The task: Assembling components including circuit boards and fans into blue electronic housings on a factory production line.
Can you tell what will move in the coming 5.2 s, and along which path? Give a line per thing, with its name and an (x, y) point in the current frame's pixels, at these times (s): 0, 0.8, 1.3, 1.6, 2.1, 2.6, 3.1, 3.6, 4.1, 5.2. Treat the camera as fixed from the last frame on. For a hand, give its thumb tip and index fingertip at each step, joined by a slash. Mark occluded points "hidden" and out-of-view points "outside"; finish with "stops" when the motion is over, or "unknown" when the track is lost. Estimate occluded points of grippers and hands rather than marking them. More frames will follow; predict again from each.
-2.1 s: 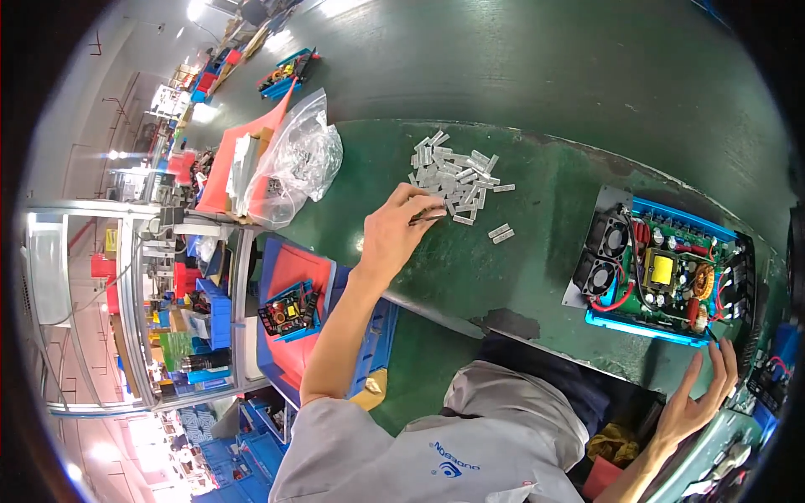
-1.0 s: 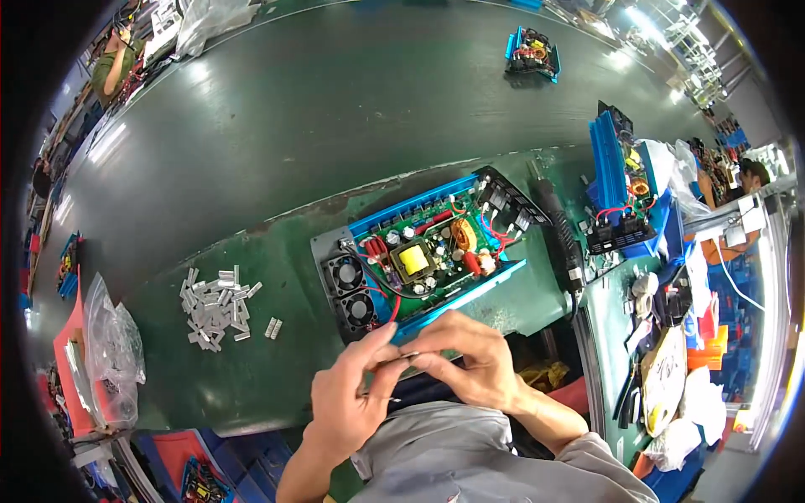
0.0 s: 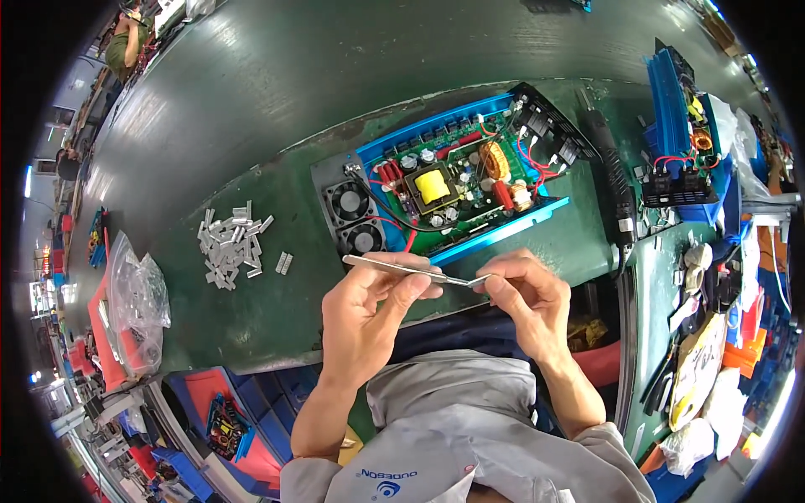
metal tweezers: (405, 269) (376, 255) (368, 244) (365, 244) (354, 245) (402, 269) (366, 355) (448, 295) (448, 308) (338, 163)
black electric screwdriver: (611, 170) (566, 313) (474, 335) (470, 333) (476, 334) (493, 346) (491, 345) (489, 349) (490, 350) (615, 184)
small metal bar: (479, 280) (436, 250) (412, 233) (409, 234) (428, 236) (448, 240) hidden hidden hidden hidden
left hand: (415, 279)/(415, 264) (395, 249)/(394, 240) (382, 239)/(372, 221) (379, 241)/(366, 224) (375, 241)/(369, 230) (409, 264)/(409, 251) (399, 278)/(413, 258) (416, 286)/(428, 248) (430, 283)/(438, 249) (334, 140)/(329, 141)
right hand: (491, 282)/(483, 275) (531, 363)/(543, 332) (468, 383)/(479, 335) (471, 376)/(474, 337) (511, 343)/(470, 355) (528, 338)/(468, 370) (524, 366)/(475, 369) (533, 357)/(475, 365) (519, 345)/(459, 367) (543, 9)/(534, 0)

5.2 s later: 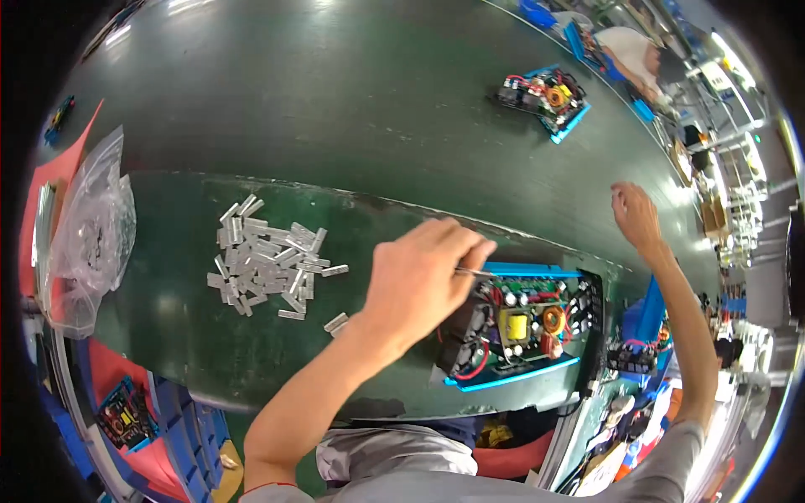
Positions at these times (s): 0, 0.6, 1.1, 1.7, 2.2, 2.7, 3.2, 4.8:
blue housing with circuit board: (531, 327) (531, 327) (531, 327) (531, 327) (519, 321) (555, 336) (518, 337) (502, 315)
metal tweezers: (470, 272) (457, 296) (473, 275) hidden hidden (499, 339) (470, 388) (558, 366)
blue housing with circuit board: (547, 101) (534, 90) (643, 178) (679, 311) (675, 316) stops
black dual-fan end panel: (463, 337) (463, 337) (463, 337) (463, 337) (444, 339) (588, 388) (582, 368) (631, 343)
left hand: (479, 250)/(472, 245) (479, 266)/(476, 264) (471, 254)/(466, 252) (467, 242)/(469, 228) (509, 262)/(475, 251) (513, 336)/(497, 330) (470, 385)/(466, 378) (556, 372)/(547, 350)
right hand: (616, 198)/(614, 187) (572, 120)/(572, 106) (655, 216)/(663, 203) (667, 337)/(678, 324) (635, 373)/(645, 366) (548, 422)/(561, 416) (565, 391)/(586, 366) (629, 330)/(628, 320)

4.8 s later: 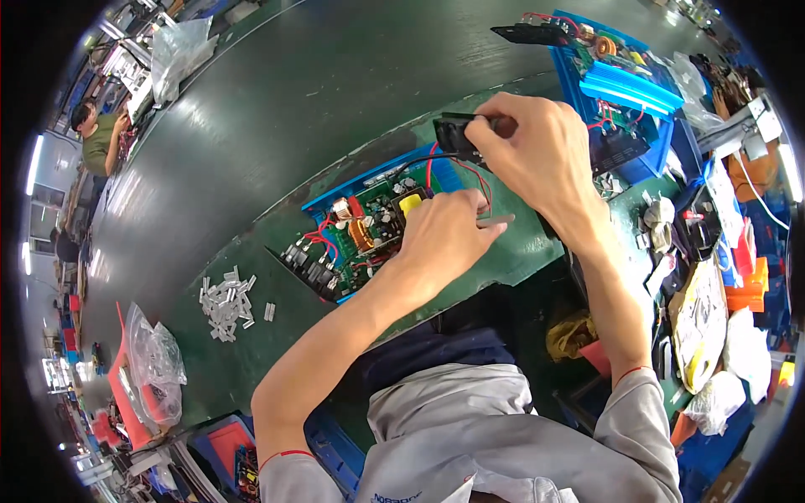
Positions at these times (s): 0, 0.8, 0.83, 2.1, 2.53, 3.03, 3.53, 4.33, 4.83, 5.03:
blue housing with circuit board: (381, 221) (407, 226) (402, 225) (389, 213) stops
metal tweezers: (493, 221) (400, 181) (395, 183) (215, 359) (223, 356) (234, 348) (423, 284) (396, 275) (404, 261) (408, 262)
black dual-fan end panel: (468, 136) (482, 182) (469, 163) stops
small metal bar: hidden hidden hidden (216, 333) (219, 333) (229, 335) (299, 318) (477, 270) (469, 264) (469, 261)
left hand: (491, 230)/(468, 215) (376, 191)/(372, 185) (377, 192)/(373, 186) (221, 343)/(210, 339) (231, 338)/(225, 334) (240, 337)/(238, 334) (468, 294)/(463, 294) (379, 247)/(422, 265) (416, 264)/(409, 255) (421, 266)/(415, 256)
right hand: (479, 125)/(486, 116) (505, 218)/(511, 201) (510, 220)/(517, 200) (493, 244)/(496, 242) (491, 249)/(493, 245) (482, 253)/(488, 247) (492, 291)/(487, 280) (485, 269)/(483, 259) (477, 263)/(475, 253) (475, 264)/(473, 254)

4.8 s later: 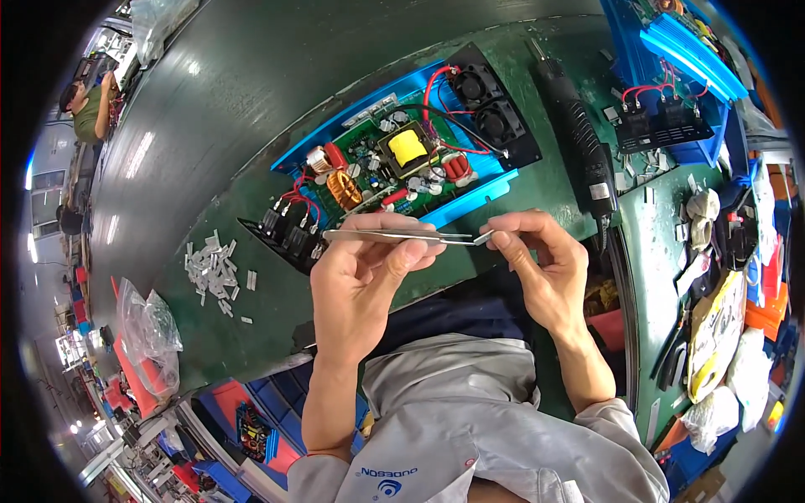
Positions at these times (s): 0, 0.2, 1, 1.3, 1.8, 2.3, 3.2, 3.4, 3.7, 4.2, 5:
metal tweezers: (398, 235) (402, 237) (403, 228) (348, 219) (357, 201) (345, 209) (406, 229) (393, 232) (401, 233) (408, 263) (343, 258)
black electric screwdriver: (576, 130) (576, 130) (576, 130) (582, 129) (542, 262) (466, 309) (503, 311) (509, 309) (510, 308) (508, 307) (521, 303)
small metal bar: (483, 238) (483, 239) (486, 227) (417, 200) (418, 187) (399, 195) hidden hidden hidden hidden hidden
left hand: (412, 241)/(405, 226) (419, 244)/(412, 229) (421, 227)/(410, 215) (379, 212)/(366, 201) (381, 194)/(368, 180) (368, 202)/(353, 188) (421, 223)/(412, 204) (418, 218)/(404, 197) (424, 220)/(414, 201) (419, 227)/(435, 202) (437, 241)/(436, 214)
right hand: (493, 239)/(492, 225) (491, 241)/(489, 227) (509, 224)/(510, 208) (583, 165)/(606, 136) (540, 315)/(550, 274) (465, 368)/(472, 327) (543, 317)/(492, 334) (549, 305)/(489, 344) (554, 311)/(489, 340) (511, 368)/(494, 336) (556, 300)/(493, 325)

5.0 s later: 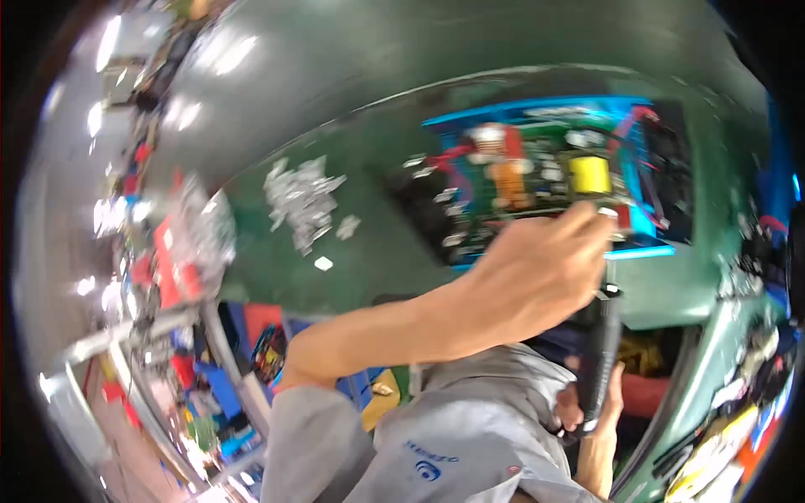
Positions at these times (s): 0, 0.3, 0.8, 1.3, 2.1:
metal tweezers: (494, 266) (470, 252) (364, 240) (364, 240) hidden
black electric screwdriver: (600, 356) (612, 353) (612, 341) (548, 356) (525, 347)
small metal bar: hidden (250, 236) (266, 228) (336, 233) (574, 264)
left hand: (575, 278)/(585, 253) (462, 248)/(457, 234) (276, 235)/(269, 223) (262, 213)/(272, 207) (529, 230)/(536, 217)
right hand: (625, 364)/(564, 361) (634, 378)/(604, 350) (629, 368)/(603, 338) (567, 389)/(548, 359) (538, 377)/(531, 350)

